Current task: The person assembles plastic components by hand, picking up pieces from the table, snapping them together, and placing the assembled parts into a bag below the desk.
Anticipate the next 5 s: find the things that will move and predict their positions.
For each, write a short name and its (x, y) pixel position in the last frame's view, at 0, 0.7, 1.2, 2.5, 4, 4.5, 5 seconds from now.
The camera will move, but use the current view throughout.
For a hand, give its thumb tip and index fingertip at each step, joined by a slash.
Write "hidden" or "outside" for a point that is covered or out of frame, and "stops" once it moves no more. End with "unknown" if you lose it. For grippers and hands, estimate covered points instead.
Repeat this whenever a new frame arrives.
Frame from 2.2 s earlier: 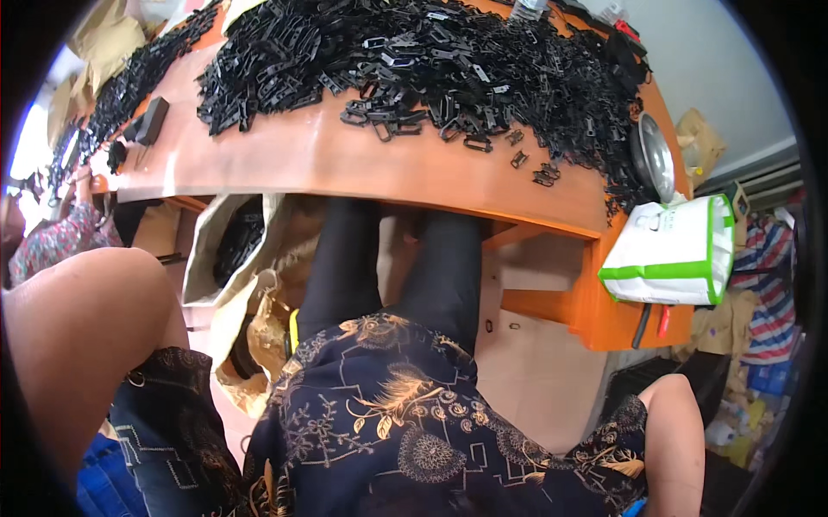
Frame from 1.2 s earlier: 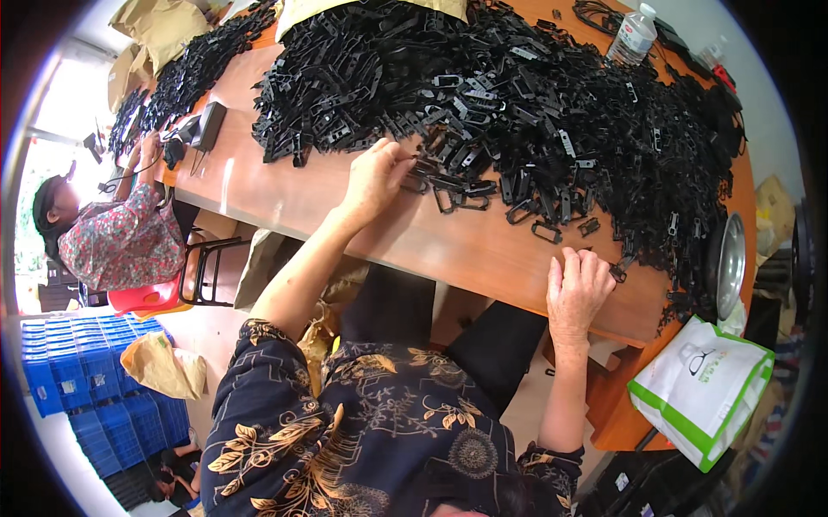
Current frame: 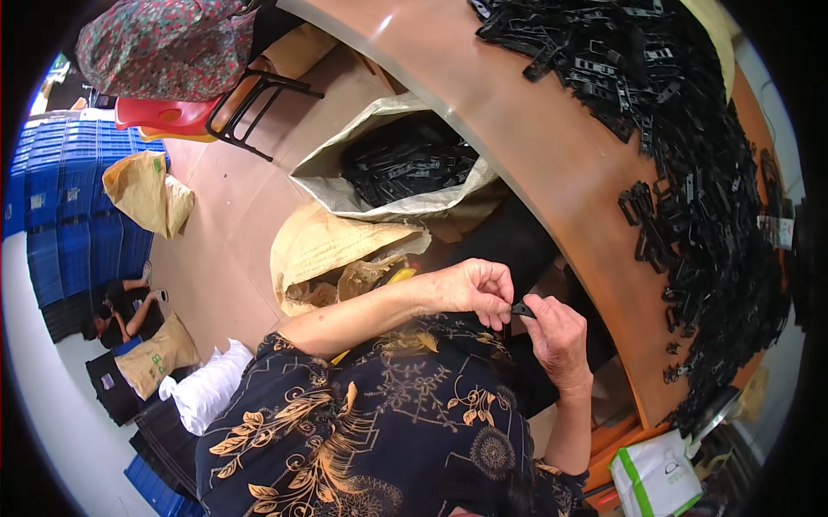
white woven sack of black parts: (395, 162) (395, 162) (404, 162) (444, 189) (451, 206) stops
black plastic loop frame: (520, 310) (486, 278) hidden hidden hidden hidden hidden
black plastic loop frame: (673, 319) (673, 319) (673, 319) (673, 319) (673, 319) (651, 334) (646, 313)
left hand: (507, 305)/(506, 302) (454, 233)/(452, 231) (343, 154)/(330, 142) (395, 161)/(388, 150) (606, 200)/(612, 197) (636, 325)/(655, 318) (640, 310)/(640, 300)
right hand: (525, 317)/(531, 298) (487, 267)/(477, 277) (430, 238)/(431, 229) (472, 286)/(485, 283) (643, 351)/(654, 351) (665, 353)/(678, 355) (663, 341)/(667, 346)

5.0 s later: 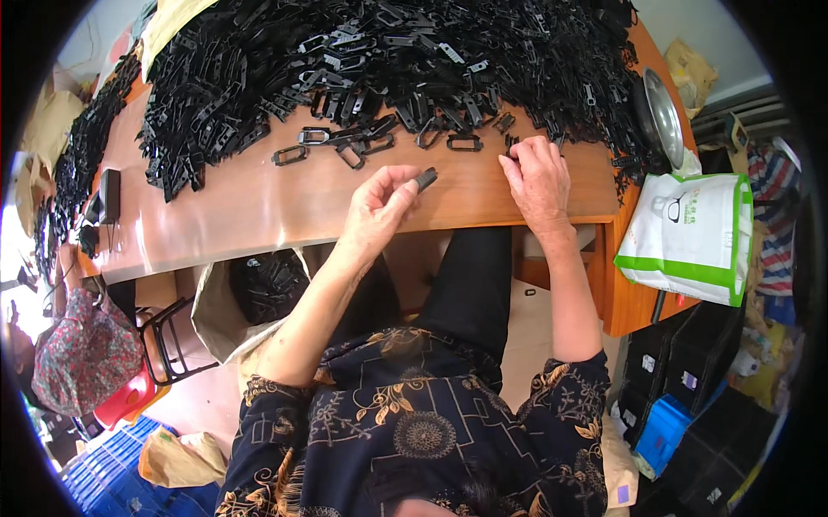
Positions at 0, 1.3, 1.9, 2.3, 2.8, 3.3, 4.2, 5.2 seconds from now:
black plastic loop frame: (424, 178) (365, 238) (356, 196) (345, 194) (334, 218) (343, 230) (390, 251) hidden
small black plastic clip: (511, 145) (379, 234) (368, 194) (356, 188) (346, 210) hidden hidden hidden
long black plastic lever: hidden hidden hidden (258, 154) (323, 199) (341, 228) (386, 253) hidden
black plastic loop frame: (463, 142) (463, 142) (463, 142) (463, 142) (463, 142) (463, 142) (463, 142) (452, 169)
small black plastic clip: hidden hidden hidden hidden hidden hidden (543, 163) (519, 181)
left hand: (415, 185)/(417, 176) (371, 211)/(388, 224) (265, 148)/(260, 138) (269, 154)/(267, 137) (300, 200)/(317, 180) (344, 236)/(342, 207) (381, 215)/(380, 225) (454, 179)/(452, 157)
right hand: (505, 158)/(514, 155) (398, 235)/(376, 224) (385, 200)/(375, 190) (369, 194)/(362, 179) (357, 214)/(352, 201) (362, 233)/(354, 225) (415, 251)/(425, 235) (521, 191)/(522, 179)

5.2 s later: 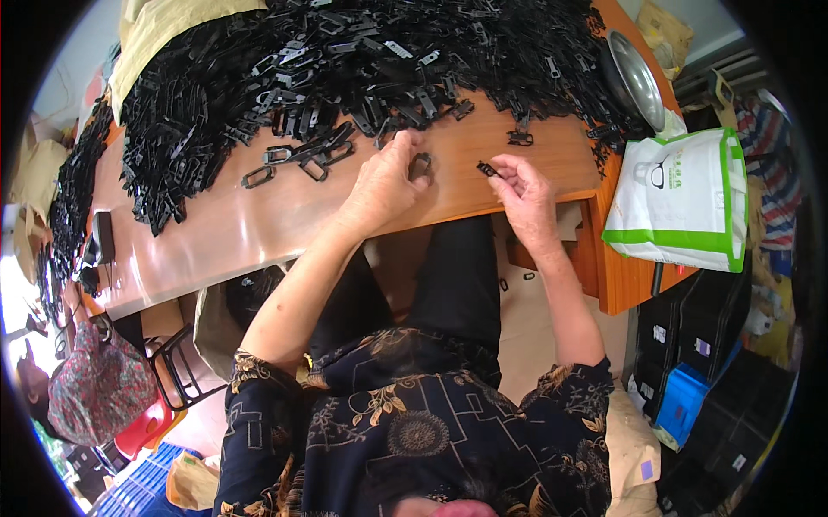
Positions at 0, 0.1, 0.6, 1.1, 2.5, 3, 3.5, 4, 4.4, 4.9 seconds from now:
black plastic loop frame: (419, 165) (403, 170) (390, 198) (380, 196) (307, 150) (312, 200) (315, 224) (314, 235) (309, 256) (290, 312)
small black plastic clip: (486, 168) (459, 172) (394, 193) (366, 197) (296, 144) (296, 199) (302, 223) (301, 233) hidden hidden
long black plastic lever: hidden hidden hidden hidden hidden (290, 212) (292, 238) (291, 247) (308, 256) (287, 316)
left hand: (422, 175)/(417, 153) (422, 183)/(418, 158) (406, 208)/(404, 191) (394, 208)/(391, 193) (236, 144)/(238, 130) (282, 180)/(306, 178) (293, 208)/(306, 218) (294, 215)/(307, 227) (297, 257)/(313, 249) (303, 319)/(302, 312)
right hand: (493, 177)/(493, 165) (465, 183)/(465, 168) (413, 200)/(409, 191) (403, 215)/(387, 194) (318, 152)/(310, 142) (320, 196)/(313, 185) (327, 218)/(321, 211) (329, 231)/(321, 222) (325, 259)/(320, 252) (302, 309)/(295, 298)

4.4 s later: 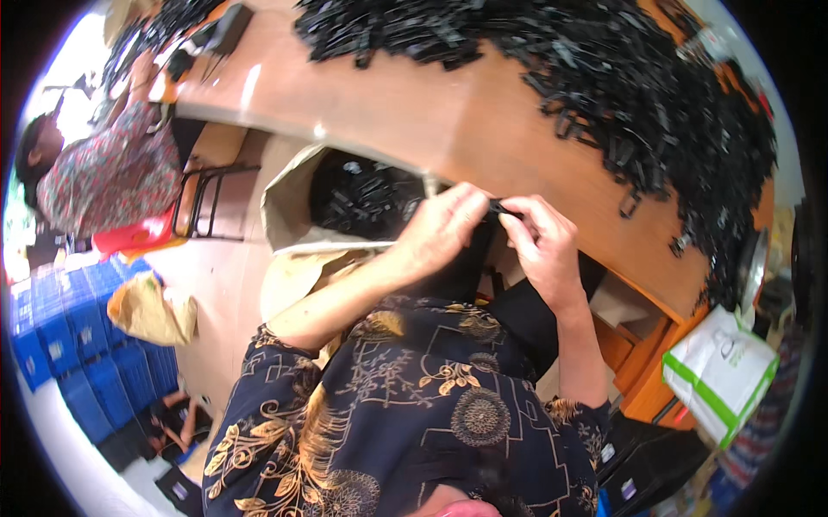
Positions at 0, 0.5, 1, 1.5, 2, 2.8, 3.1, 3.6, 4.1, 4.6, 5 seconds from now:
black plastic loop frame: (494, 207) (424, 238) (376, 229) hidden hidden hidden hidden hidden hidden hidden hidden
long black plastic lever: (490, 206) (413, 238) (366, 228) hidden hidden hidden hidden hidden hidden hidden hidden
black plastic loop frame: (629, 204) (629, 204) (629, 204) (629, 204) (634, 197) (547, 163) (550, 148) (545, 166) (540, 159) (541, 163) (538, 141)
small black plastic clip: hidden hidden hidden (677, 246) (676, 246) (660, 228) (644, 219) (583, 180) (549, 159) (545, 161) (543, 139)
long black plastic lever: hidden hidden (462, 58) (462, 58) (462, 58) (462, 58) (462, 58) (462, 58) (462, 58) (466, 60) (478, 74)
left hand: (488, 200)/(492, 201) (432, 253)/(429, 244) (383, 239)/(377, 229) (509, 116)/(515, 104) (606, 208)/(626, 210) (535, 173)/(545, 144) (536, 163)/(540, 133) (539, 175)/(547, 142) (529, 168)/(537, 147) (462, 78)/(455, 62) (465, 89)/(466, 71)
right hand: (505, 221)/(507, 212) (439, 245)/(440, 229) (395, 240)/(399, 227) (641, 269)/(645, 267) (668, 251)/(676, 243) (657, 238)/(663, 235) (646, 232)/(648, 231) (589, 196)/(589, 185) (562, 178)/(554, 163) (554, 177)/(553, 162) (552, 155)/(548, 137)

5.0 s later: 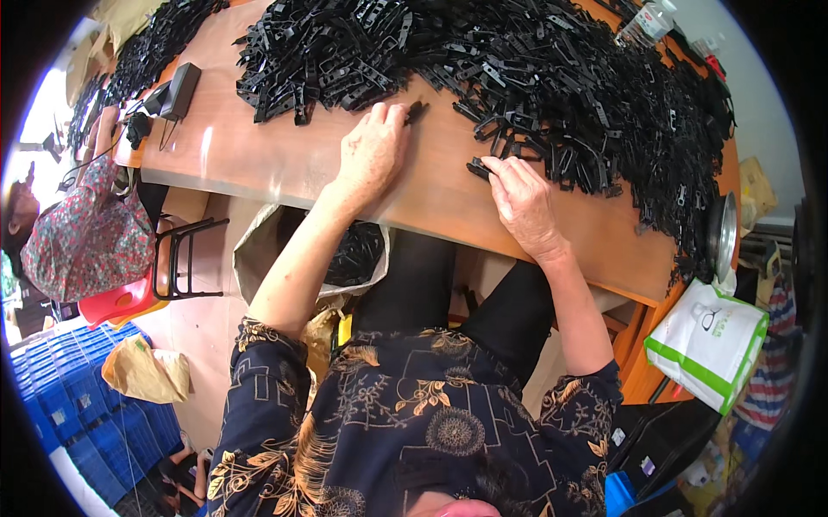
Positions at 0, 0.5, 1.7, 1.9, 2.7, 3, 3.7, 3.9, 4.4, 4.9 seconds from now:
black plastic loop frame: (479, 169) (465, 193) (457, 212) (458, 208) hidden hidden hidden hidden hidden hidden
small black plastic clip: (483, 167) (470, 191) hidden hidden hidden hidden hidden hidden hidden hidden
long black plastic lever: (414, 112) (445, 177) (455, 208) (463, 204) hidden hidden hidden hidden hidden hidden
black plastic loop frame: hidden (501, 145) (501, 145) (501, 145) (486, 196) (489, 198) (487, 194) (485, 195) (488, 199) (497, 203)
small black plastic clip: hidden hidden hidden hidden (602, 226) (566, 212) (497, 196) (491, 196) (492, 201) (498, 200)
left hand: (405, 128)/(403, 110) (430, 156)/(447, 171) (473, 221)/(470, 216) (473, 211)/(472, 213) (472, 213)/(477, 198) (467, 196)/(494, 182) (477, 203)/(481, 182) (474, 203)/(478, 184) (477, 206)/(477, 187) (445, 177)/(435, 163)
right hand: (496, 179)/(489, 163) (480, 196)/(475, 185) (484, 218)/(483, 207) (484, 223)/(489, 211) (597, 237)/(603, 237) (567, 229)/(571, 225) (504, 207)/(505, 202) (503, 209)/(501, 202) (507, 210)/(498, 191) (510, 216)/(503, 192)

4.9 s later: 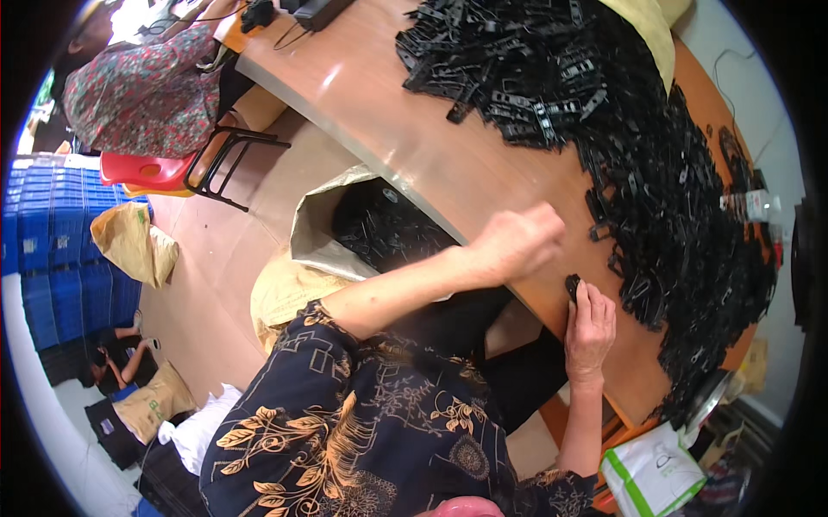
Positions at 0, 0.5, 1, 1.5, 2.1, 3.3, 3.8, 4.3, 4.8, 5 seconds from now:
black plastic loop frame: (573, 287) (580, 276) (535, 280) (535, 289) (536, 306) hidden hidden hidden hidden hidden
small black plastic clip: (574, 284) (583, 276) (541, 277) (540, 289) hidden hidden hidden hidden hidden hidden
long black plastic lever: (462, 106) (456, 106) (526, 257) (532, 276) (534, 300) hidden hidden hidden hidden hidden
black plastic loop frame: hidden hidden hidden hidden hidden hidden (589, 193) (572, 194) (568, 278) (562, 275)
small black plastic clip: hidden hidden hidden hidden hidden hidden hidden (648, 331) (651, 333) (630, 322)
left hand: (550, 245)/(550, 229) (469, 112)/(458, 99) (530, 235)/(537, 244) (547, 275)/(537, 281) (536, 315)/(547, 275) (503, 218)/(522, 205) (576, 193)/(596, 184) (562, 197)/(557, 182) (561, 279)/(578, 263) (552, 282)/(574, 264)
right hand: (576, 302)/(583, 282) (585, 286)/(591, 269) (545, 288)/(547, 274) (545, 302)/(549, 295) (549, 316)/(553, 301) (663, 354)/(682, 352) (671, 327)/(676, 320) (642, 331)/(656, 330) (643, 322)/(654, 326) (623, 314)/(640, 313)

